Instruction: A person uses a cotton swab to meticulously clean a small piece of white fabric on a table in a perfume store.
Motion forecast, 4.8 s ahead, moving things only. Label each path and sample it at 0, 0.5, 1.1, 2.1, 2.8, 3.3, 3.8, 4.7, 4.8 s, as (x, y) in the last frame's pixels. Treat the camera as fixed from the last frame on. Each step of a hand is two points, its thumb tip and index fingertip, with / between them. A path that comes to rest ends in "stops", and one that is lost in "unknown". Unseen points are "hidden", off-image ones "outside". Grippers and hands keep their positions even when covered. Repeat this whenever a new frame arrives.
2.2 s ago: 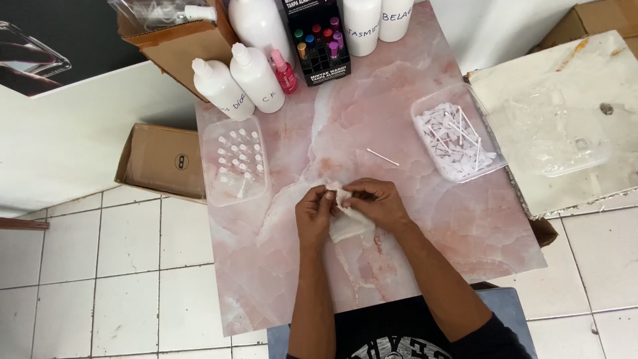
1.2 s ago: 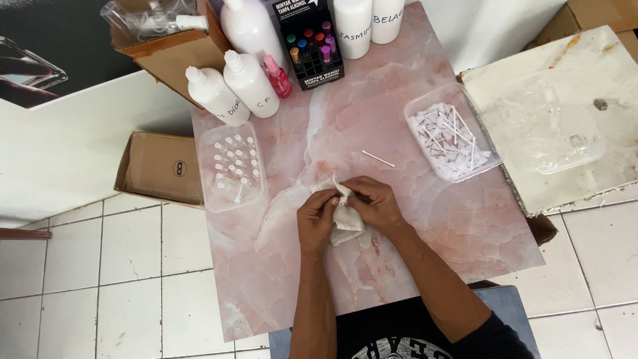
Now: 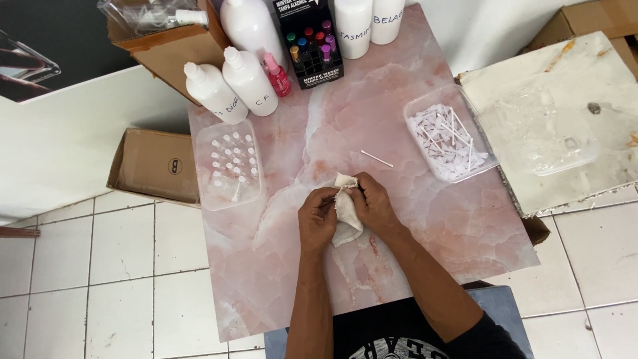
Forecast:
right hand: (350, 188)/(348, 188) (336, 205)/(333, 196) (340, 196)/(341, 193) (343, 193)/(342, 187) (346, 194)/(339, 188) (347, 193)/(347, 192) (348, 193)/(343, 192) (343, 197)/(340, 191) (341, 199)/(339, 192)

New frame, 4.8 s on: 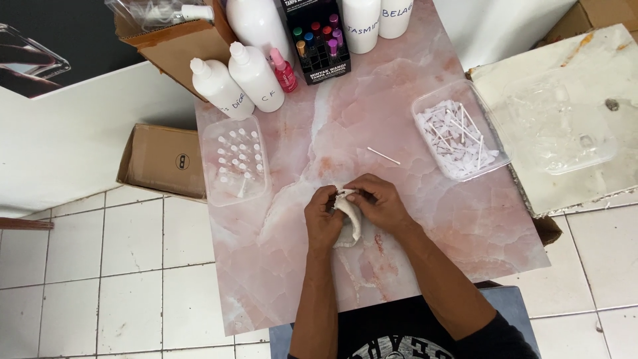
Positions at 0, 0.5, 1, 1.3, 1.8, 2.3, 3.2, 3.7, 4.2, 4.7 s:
right hand: (346, 196)/(344, 189) (347, 195)/(349, 193) (347, 195)/(345, 190) (360, 182)/(357, 182) (346, 197)/(346, 190) (345, 198)/(344, 189) (350, 189)/(347, 187) (350, 186)/(352, 188) (350, 191)/(346, 186) (346, 193)/(343, 197)

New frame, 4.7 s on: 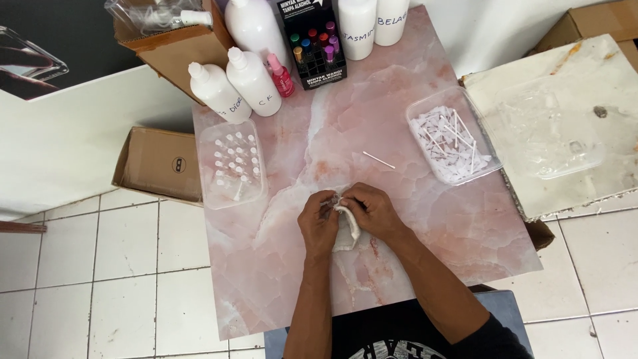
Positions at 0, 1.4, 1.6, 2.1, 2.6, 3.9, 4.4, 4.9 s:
left hand: (339, 203)/(333, 191) (342, 206)/(333, 188) (337, 203)/(332, 183) (337, 203)/(330, 192) (333, 194)/(338, 195) (338, 196)/(342, 201) (334, 189)/(339, 205) (328, 190)/(336, 206)
right hand: (342, 198)/(339, 201) (346, 196)/(343, 193) (345, 198)/(339, 196) (339, 207)/(333, 190) (344, 204)/(334, 189) (349, 197)/(340, 189) (345, 203)/(337, 188) (348, 200)/(348, 191)

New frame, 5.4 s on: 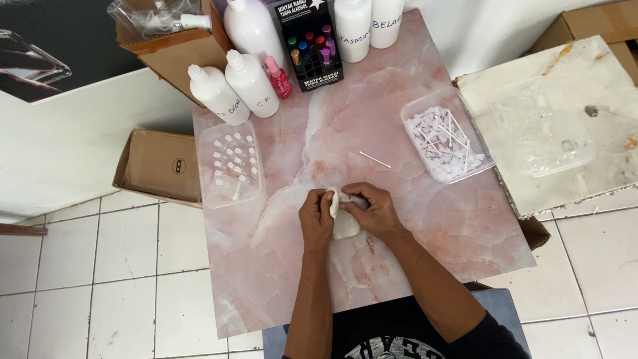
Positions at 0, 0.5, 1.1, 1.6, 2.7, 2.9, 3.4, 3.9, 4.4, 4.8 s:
white cloth: (343, 215) (344, 212) (348, 211) (342, 214) (344, 208) (345, 209) (340, 202) (339, 208) (344, 209) (346, 202)
left hand: (327, 191)/(332, 196) (336, 200)/(338, 183) (343, 204)/(342, 190) (333, 201)/(329, 193) (327, 204)/(334, 192) (330, 203)/(340, 193) (324, 193)/(335, 206) (328, 198)/(335, 193) (332, 199)/(333, 186) (344, 201)/(340, 190)
right hand: (340, 204)/(343, 190) (347, 195)/(340, 193) (347, 192)/(344, 191) (339, 200)/(334, 189) (347, 189)/(338, 188) (345, 195)/(338, 184) (339, 204)/(334, 191) (341, 203)/(337, 187) (345, 195)/(337, 193) (343, 193)/(339, 189)

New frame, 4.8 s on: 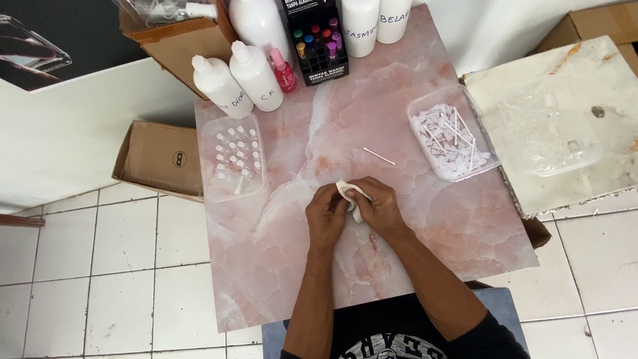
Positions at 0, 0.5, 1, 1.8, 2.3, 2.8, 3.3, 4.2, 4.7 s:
white cloth: (351, 197) (346, 178) (345, 205) stops
cotton swab: (379, 156) (379, 156) (379, 156) (355, 174) (346, 183) stops
left hand: (348, 197)/(345, 186) (326, 191)/(318, 182) (324, 192)/(319, 182) (334, 183)/(332, 172) (339, 188)/(336, 174) (337, 186)/(333, 178) (341, 193)/(339, 183) (342, 193)/(337, 185) (335, 189)/(331, 179)
right hand: (347, 188)/(344, 184) (356, 187)/(351, 166) (355, 190)/(349, 184) (370, 171)/(367, 174) (360, 181)/(358, 184) (358, 180)/(352, 185) (358, 180)/(352, 183) (356, 183)/(351, 185) (355, 185)/(351, 186)

